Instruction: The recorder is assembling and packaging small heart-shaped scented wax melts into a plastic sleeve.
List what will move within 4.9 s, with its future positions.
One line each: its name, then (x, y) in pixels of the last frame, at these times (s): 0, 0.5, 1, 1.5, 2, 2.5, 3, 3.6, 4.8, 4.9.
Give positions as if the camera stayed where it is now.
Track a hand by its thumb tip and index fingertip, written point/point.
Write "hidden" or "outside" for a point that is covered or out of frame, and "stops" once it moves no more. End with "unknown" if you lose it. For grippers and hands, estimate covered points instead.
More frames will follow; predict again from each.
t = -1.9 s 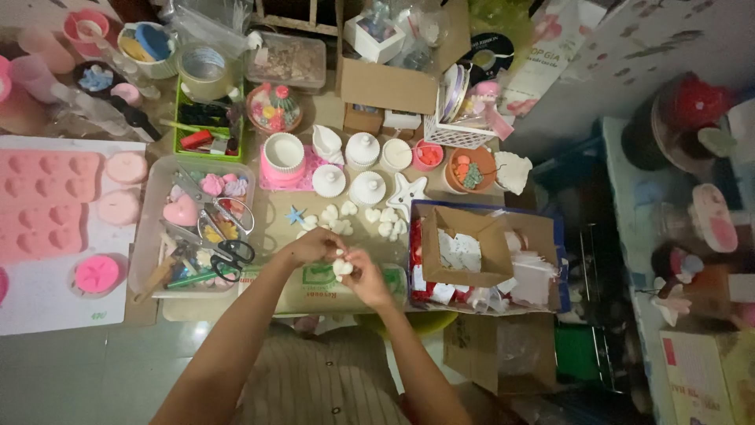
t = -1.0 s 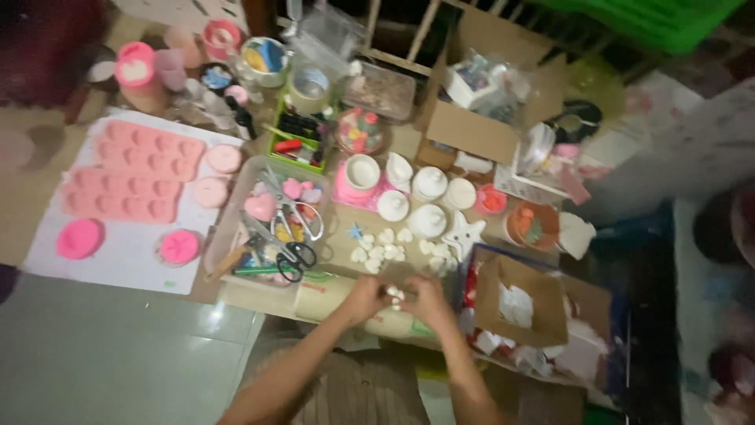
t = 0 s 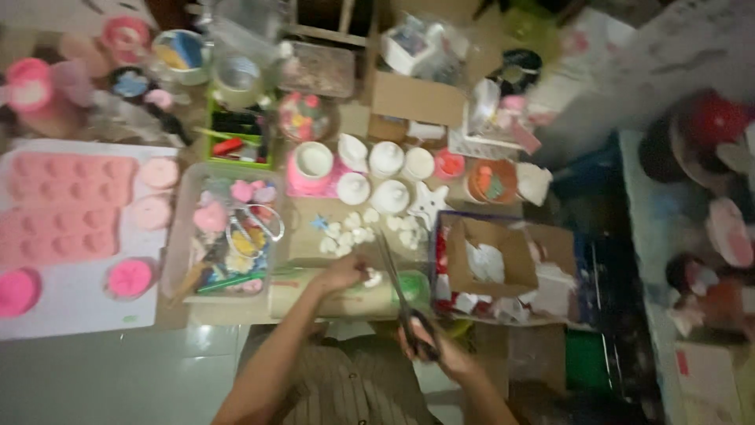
white heart-shaped wax melt: (373, 279) (374, 281) (375, 274) (376, 274) (371, 269) (369, 267) (327, 204) (237, 204) (417, 266) (424, 265)
black-handled scissors: (407, 313) (413, 339) (430, 337) (424, 330) (419, 338) (380, 319) (345, 271) (225, 206) (267, 262) (267, 262)
left hand: (369, 277)/(373, 267) (372, 279)/(369, 276) (370, 275)/(371, 269) (371, 275)/(376, 269) (367, 269)/(371, 264) (366, 269)/(369, 263) (323, 211)/(328, 202) (218, 220)/(229, 223) (403, 268)/(410, 260) (414, 271)/(415, 266)
right hand: (420, 328)/(407, 339) (427, 339)/(400, 368) (429, 361)/(448, 340) (422, 360)/(444, 324) (423, 370)/(439, 352) (384, 345)/(399, 329) (349, 288)/(360, 276) (261, 236)/(261, 223) (420, 260)/(428, 257) (432, 263)/(435, 255)

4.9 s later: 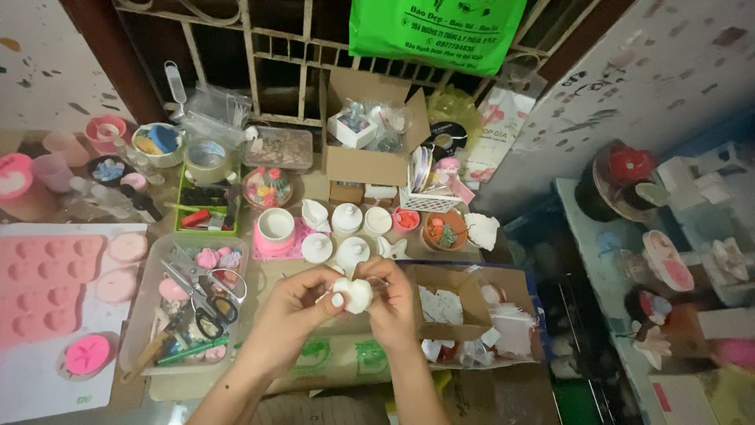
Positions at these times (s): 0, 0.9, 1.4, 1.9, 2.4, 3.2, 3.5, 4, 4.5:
white heart-shaped wax melt: (354, 294) (356, 333) (354, 324) (354, 321) (349, 321) (365, 299) (363, 307) (369, 313) (372, 322)
left hand: (343, 299)/(348, 296) (344, 324)/(363, 316) (349, 334)/(354, 305) (352, 331)/(353, 299) (348, 333)/(349, 272) (357, 311)/(350, 246) (361, 320)/(362, 253) (363, 322)/(372, 271) (370, 330)/(384, 314)
right hand: (361, 291)/(364, 284) (381, 314)/(378, 291) (385, 320)/(384, 324) (360, 317)/(349, 301) (396, 321)/(386, 303) (366, 317)/(376, 282) (381, 299)/(380, 293) (381, 291)/(375, 289) (384, 298)/(366, 303)

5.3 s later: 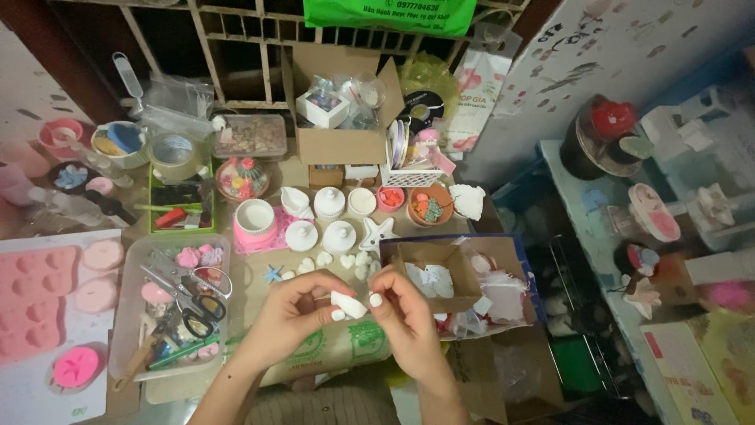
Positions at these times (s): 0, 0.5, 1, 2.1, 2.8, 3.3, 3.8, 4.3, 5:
white heart-shaped wax melt: (348, 305) (354, 310) (329, 318) (357, 258) hidden hidden hidden hidden hidden
roll of plastic wrap with green print: (321, 349) (321, 349) (321, 349) (321, 349) (307, 345) (306, 349) (303, 351) (308, 337) (300, 338)
left hand: (342, 311)/(349, 294) (349, 319)/(353, 302) (328, 330)/(332, 313) (207, 362)/(204, 366) (245, 367)/(240, 361) (242, 365)/(233, 355) (246, 340)/(248, 332) (251, 362)/(255, 362) (238, 335)/(240, 331)
right hand: (372, 299)/(374, 301) (361, 293)/(356, 295) (327, 337)/(322, 330) (352, 278)/(351, 261) (261, 338)/(262, 332) (260, 329)/(259, 330) (261, 332)/(262, 329) (282, 363)/(277, 359) (302, 306)/(305, 289)

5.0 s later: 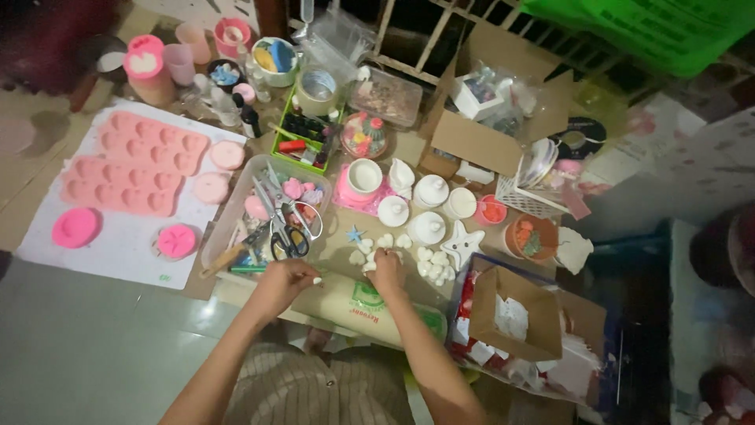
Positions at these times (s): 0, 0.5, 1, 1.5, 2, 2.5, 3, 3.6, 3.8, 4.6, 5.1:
white heart-shaped wax melt: (369, 267) (340, 258) (322, 272) (321, 275) (320, 275) (323, 278) (324, 277) (326, 276) (331, 272) (331, 269) (330, 259)
black-handled scissors: (282, 224) (282, 224) (282, 224) (282, 224) (282, 224) (282, 224) (278, 215) (343, 246) (403, 291) (400, 312) (359, 299)
left hand: (315, 278)/(318, 275) (317, 270)/(322, 265) (314, 262)/(319, 256) (316, 258)/(319, 256) (319, 260)/(323, 251) (321, 284)/(322, 266) (319, 283)/(319, 273) (325, 274)/(325, 266) (331, 272)/(331, 264) (329, 264)/(330, 260) (332, 254)/(333, 253)
right hand: (367, 273)/(376, 258) (343, 264)/(345, 255) (328, 272)/(324, 264) (334, 270)/(324, 267) (317, 285)/(318, 262) (324, 292)/(323, 279) (277, 245)/(286, 240) (355, 265)/(361, 240) (415, 315)/(427, 289) (412, 334)/(421, 309) (373, 322)/(380, 301)

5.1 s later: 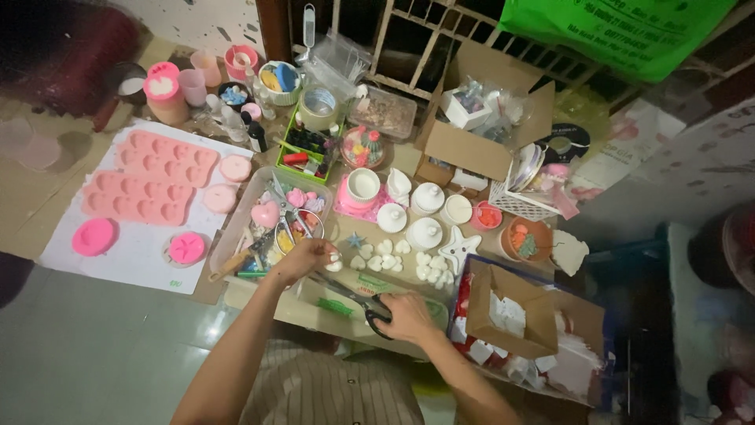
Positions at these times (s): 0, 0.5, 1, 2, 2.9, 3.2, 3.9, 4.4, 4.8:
white heart-shaped wax melt: (334, 263) (287, 219) (301, 193) (365, 225) (372, 260) (381, 236) (373, 227) (378, 231) (397, 225)
black-handled scissors: (362, 301) (326, 252) (292, 216) stops
left hand: (336, 258)/(336, 258) (276, 215)/(284, 216) (283, 190)/(296, 190) (360, 206)/(370, 206) (370, 246)/(389, 248) (375, 236)/(385, 225) (366, 227)/(374, 216) (373, 234)/(380, 220) (392, 230)/(398, 215)
right hand: (377, 322)/(383, 303) (332, 269)/(341, 257) (347, 194)/(324, 196) (367, 224)/(382, 206) (391, 254)/(388, 233) (402, 252)/(410, 246) (389, 243)/(402, 230) (411, 229)/(414, 232) (410, 217)/(410, 216)

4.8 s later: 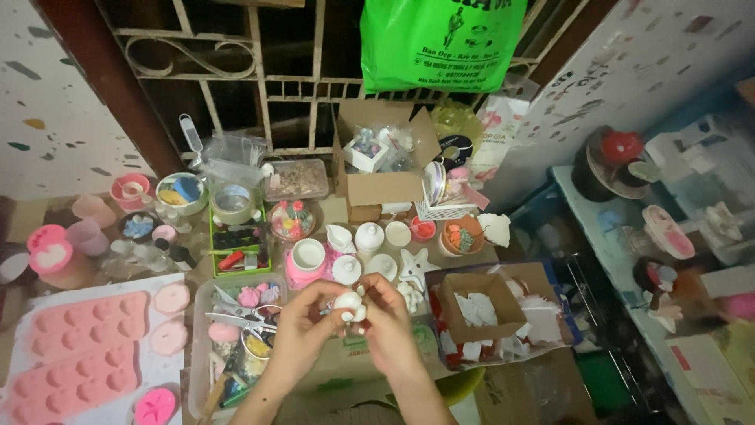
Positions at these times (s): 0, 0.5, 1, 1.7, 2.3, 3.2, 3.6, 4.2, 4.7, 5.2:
white heart-shaped wax melt: (350, 306) (351, 320) (357, 335) (360, 330) (364, 329) (358, 342) (369, 331) (396, 291) hidden hidden
roll of plastic wrap with green print: (352, 352) (352, 352) (352, 352) (352, 352) (352, 352) (352, 352) (352, 352) (352, 352) (360, 358) (361, 364)
left hand: (348, 313)/(348, 296) (351, 333)/(356, 313) (358, 344)/(367, 289) (363, 339)/(346, 265) (366, 340)/(373, 285) (355, 346)/(355, 336) (363, 333)/(362, 325) (297, 378)/(292, 365) (318, 365)/(318, 357) (333, 375)/(332, 355)
right hand: (358, 293)/(358, 291) (356, 322)/(350, 318) (368, 339)/(366, 323) (371, 330)/(370, 317) (374, 312)/(365, 307) (363, 368)/(365, 339) (376, 337)/(375, 326) (399, 294)/(397, 283) (332, 355)/(331, 349) (338, 362)/(336, 359)

